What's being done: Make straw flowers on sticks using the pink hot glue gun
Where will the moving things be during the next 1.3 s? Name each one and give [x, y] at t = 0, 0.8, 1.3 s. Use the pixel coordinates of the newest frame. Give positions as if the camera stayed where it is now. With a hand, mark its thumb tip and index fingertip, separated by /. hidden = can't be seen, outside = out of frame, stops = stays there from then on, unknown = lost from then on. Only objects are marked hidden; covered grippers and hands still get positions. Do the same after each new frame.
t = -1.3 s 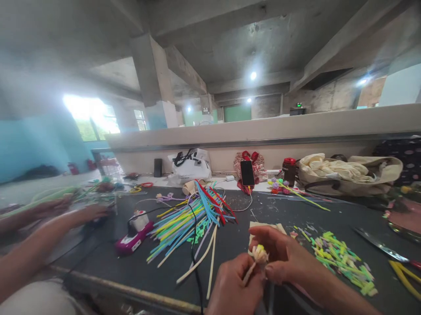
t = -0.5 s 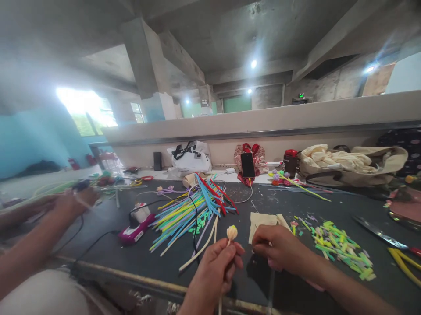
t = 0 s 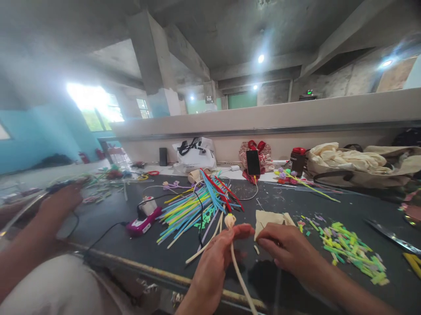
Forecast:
cream straw flower with yellow center on a stem: [230, 225] [247, 226] [233, 222]
pink hot glue gun: [332, 284] [332, 284] [291, 256]
left hand: [232, 232]/[248, 231] [250, 236]/[251, 241] [239, 232]/[238, 235]
right hand: [260, 242]/[260, 253] [245, 246]/[255, 266] [306, 254]/[303, 257]

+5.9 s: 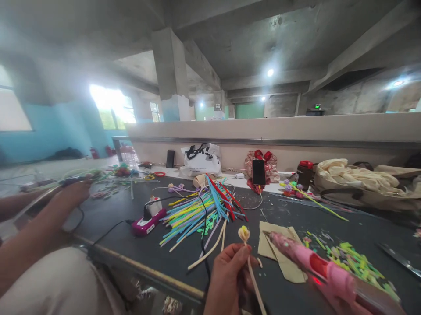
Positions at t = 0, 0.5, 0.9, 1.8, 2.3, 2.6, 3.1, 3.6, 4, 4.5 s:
cream straw flower with yellow center on a stem: [245, 237] [258, 241] [264, 247] [265, 245] [230, 235] [234, 240] [237, 240] [247, 240] [255, 239] [260, 242]
short cream straw piece: [260, 262] [260, 262] [260, 262] [260, 262] [260, 262] [262, 260] [265, 256] [268, 251] [275, 258] [268, 263]
left hand: [247, 245]/[249, 256] [261, 253]/[260, 262] [269, 260]/[265, 267] [270, 258]/[269, 271] [235, 246]/[235, 251] [236, 249]/[237, 257] [239, 251]/[242, 261] [249, 250]/[250, 258] [257, 249]/[260, 260] [265, 253]/[265, 263]

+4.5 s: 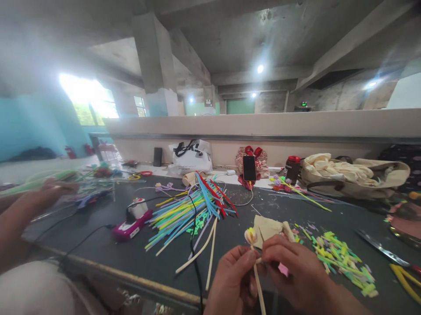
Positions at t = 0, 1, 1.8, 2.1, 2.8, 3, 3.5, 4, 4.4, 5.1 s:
cream straw flower with yellow center on a stem: [251, 240] [253, 241] [256, 240] [255, 238] [258, 237] [264, 238] [268, 241] [265, 246] stops
left hand: [255, 250]/[255, 261] [257, 252]/[256, 258] [258, 249]/[258, 261] [257, 248]/[256, 256] [258, 243]/[258, 256] [259, 243]/[262, 253] [263, 249]/[268, 260] stops
right hand: [268, 262]/[266, 270] [263, 265]/[269, 273] [266, 257]/[266, 266] [265, 258]/[263, 260] [277, 243]/[281, 251] [282, 238]/[284, 246] [274, 245]/[278, 250] [273, 245]/[275, 252] [274, 242]/[275, 249] [272, 240]/[272, 246]

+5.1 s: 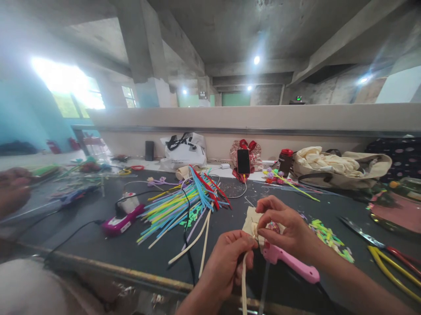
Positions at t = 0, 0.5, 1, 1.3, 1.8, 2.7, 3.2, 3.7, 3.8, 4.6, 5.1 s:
cream straw flower with yellow center on a stem: [255, 234] [257, 233] [246, 220] [248, 219] [250, 222] [250, 223] [247, 221] [250, 228] [251, 229] [248, 233] [247, 234]
left hand: [253, 241]/[256, 247] [251, 241]/[255, 247] [250, 226]/[251, 236] [251, 225]/[252, 237] [254, 229]/[255, 237] [254, 232]/[254, 240] [247, 228]/[252, 237] [244, 234]/[255, 247] [247, 236]/[256, 247] [249, 241]/[250, 250] [245, 239]/[247, 249]
right hand: [263, 230]/[262, 235] [266, 227]/[260, 227] [262, 228]/[262, 232] [257, 228]/[255, 230] [258, 227]/[256, 230] [254, 222]/[255, 233] [264, 222]/[263, 240] [256, 220]/[244, 216] [255, 221]/[244, 218] [251, 226]/[245, 226] [250, 227]/[244, 229]

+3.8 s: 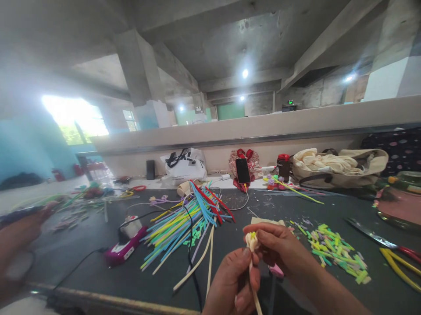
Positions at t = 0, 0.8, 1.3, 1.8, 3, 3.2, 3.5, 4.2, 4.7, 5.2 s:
cream straw flower with yellow center on a stem: [252, 243] [249, 247] [249, 248] [250, 248] [252, 250] [252, 249] [252, 249] [248, 242] [240, 239] [244, 239]
left hand: [248, 251]/[258, 262] [251, 256]/[254, 266] [248, 254]/[251, 265] [249, 252]/[252, 265] [255, 256]/[253, 266] [254, 260]/[252, 260] [257, 268]/[251, 271] [250, 262]/[248, 275] [242, 259]/[247, 269] [246, 257]/[249, 273]
right hand: [255, 234]/[244, 232] [252, 240]/[246, 240] [250, 241]/[245, 243] [251, 241]/[244, 239] [251, 249]/[246, 243] [251, 247]/[247, 241] [250, 238]/[247, 237] [250, 249]/[246, 244] [248, 252]/[244, 253] [248, 252]/[246, 253]

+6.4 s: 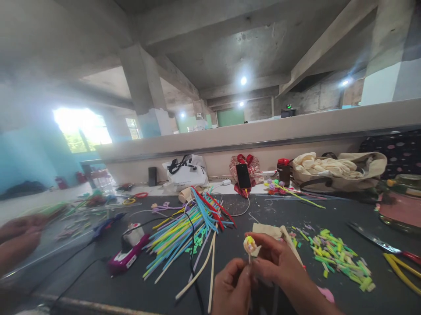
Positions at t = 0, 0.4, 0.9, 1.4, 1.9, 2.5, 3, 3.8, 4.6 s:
cream straw flower with yellow center on a stem: [249, 248] [254, 244] [252, 233] [240, 270] [238, 267] [246, 231] [243, 227] [242, 248] [238, 242]
pink hot glue gun: [326, 294] [326, 294] [326, 294] [326, 294] [326, 294] [326, 294] [326, 294] [326, 294] [289, 268]
left hand: [252, 267]/[252, 280] [254, 261]/[256, 268] [234, 263]/[233, 279] [231, 303]/[235, 233] [238, 294]/[236, 234] [264, 266]/[263, 270] [257, 260]/[253, 270] [255, 260]/[250, 259] [245, 252]/[245, 260]
right hand: [250, 262]/[245, 246] [249, 254]/[251, 261] [253, 244]/[255, 252] [246, 282]/[244, 294] [245, 276]/[247, 286] [245, 238]/[248, 249] [247, 241]/[246, 248] [253, 265]/[253, 274] [306, 281]/[298, 273]

